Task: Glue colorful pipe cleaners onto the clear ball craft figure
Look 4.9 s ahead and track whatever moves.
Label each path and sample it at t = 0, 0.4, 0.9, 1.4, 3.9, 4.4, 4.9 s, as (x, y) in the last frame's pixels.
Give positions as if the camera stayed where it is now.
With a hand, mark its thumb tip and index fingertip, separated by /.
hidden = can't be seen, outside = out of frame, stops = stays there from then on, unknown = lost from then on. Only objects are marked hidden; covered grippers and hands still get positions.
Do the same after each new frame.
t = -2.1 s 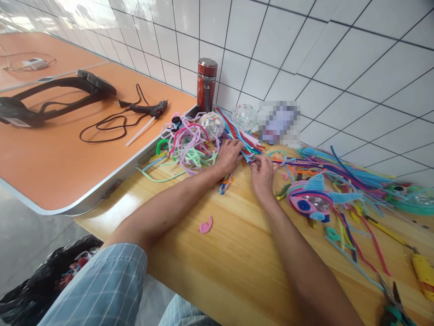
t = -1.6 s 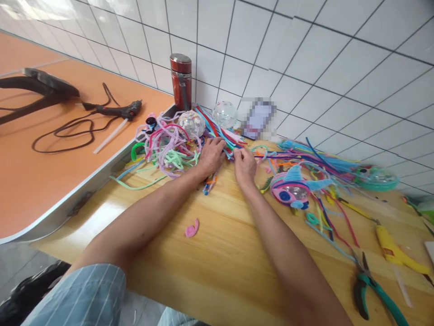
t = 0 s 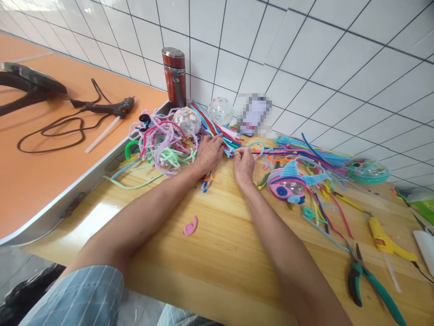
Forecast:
long light pink pipe cleaner: hidden hidden hidden hidden (275, 215) (266, 203) (257, 198)
left hand: (208, 148)/(211, 145) (209, 148)/(213, 139) (210, 148)/(214, 141) (210, 148)/(214, 140) (160, 144)/(157, 144) (119, 123)/(134, 129) (142, 129)/(140, 129)
right hand: (225, 154)/(222, 154) (225, 153)/(222, 152) (223, 149)/(219, 147) (226, 153)/(223, 150) (312, 250)/(299, 240) (299, 241)/(292, 238) (288, 235)/(281, 232)

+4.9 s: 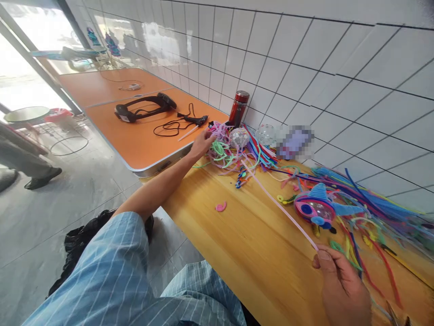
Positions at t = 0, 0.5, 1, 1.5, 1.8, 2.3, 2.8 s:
long light pink pipe cleaner: (280, 205) (313, 259) (364, 281) outside (309, 262) stops
clear ball figure with pink and blue trim: (315, 207) (315, 207) (315, 207) (315, 207) (315, 207) (317, 219) (316, 219)
left hand: (205, 137)/(202, 137) (278, 247)/(273, 243) (306, 260)/(297, 265) (294, 237)/(285, 239) (274, 216)/(270, 195) (282, 221)/(288, 186) (288, 222)/(291, 193)
right hand: (306, 251)/(301, 254) (310, 261)/(296, 262) (362, 290)/(342, 272) (391, 282)/(372, 275) (358, 293)/(349, 282) outside outside

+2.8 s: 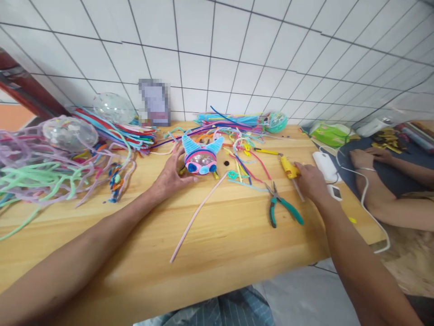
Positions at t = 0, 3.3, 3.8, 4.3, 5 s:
yellow hot glue gun: (290, 169) hidden hidden (264, 151) (257, 157)
left hand: (188, 179)/(177, 152) (100, 185)/(106, 186) (133, 175)/(136, 169) unknown

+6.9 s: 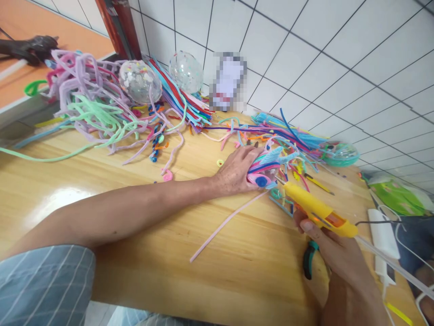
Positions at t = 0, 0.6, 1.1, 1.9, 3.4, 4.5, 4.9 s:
yellow hot glue gun: (317, 211) (296, 206) (294, 205) stops
right hand: (286, 217)/(281, 217) (273, 214)/(272, 214) (272, 213)/(273, 213) (269, 211)/(269, 208) (269, 212)/(269, 208) (269, 212)/(272, 212) (268, 211)/(273, 214)

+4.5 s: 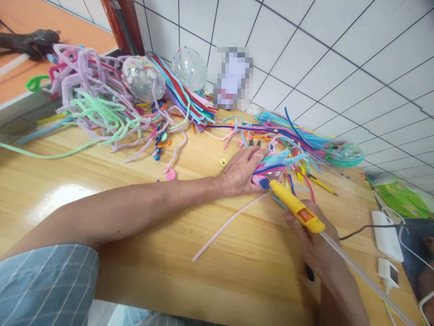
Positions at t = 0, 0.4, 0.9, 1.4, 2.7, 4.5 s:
yellow hot glue gun: (296, 206) (297, 206) (297, 207) (311, 214) (319, 204) hidden
right hand: (273, 213)/(276, 213) (273, 212)/(278, 215) (273, 212)/(278, 216) (280, 216)/(281, 216) (287, 210)/(281, 210) unknown

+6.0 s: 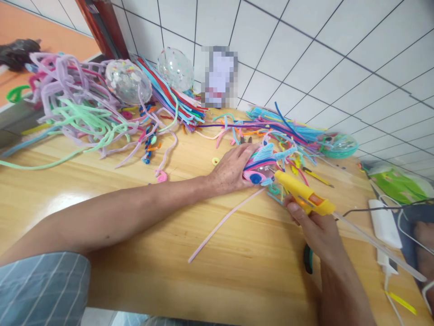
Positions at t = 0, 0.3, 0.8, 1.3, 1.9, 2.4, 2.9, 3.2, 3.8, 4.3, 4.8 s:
yellow hot glue gun: (304, 194) (303, 194) hidden hidden (298, 195) (307, 189) (306, 183) stops

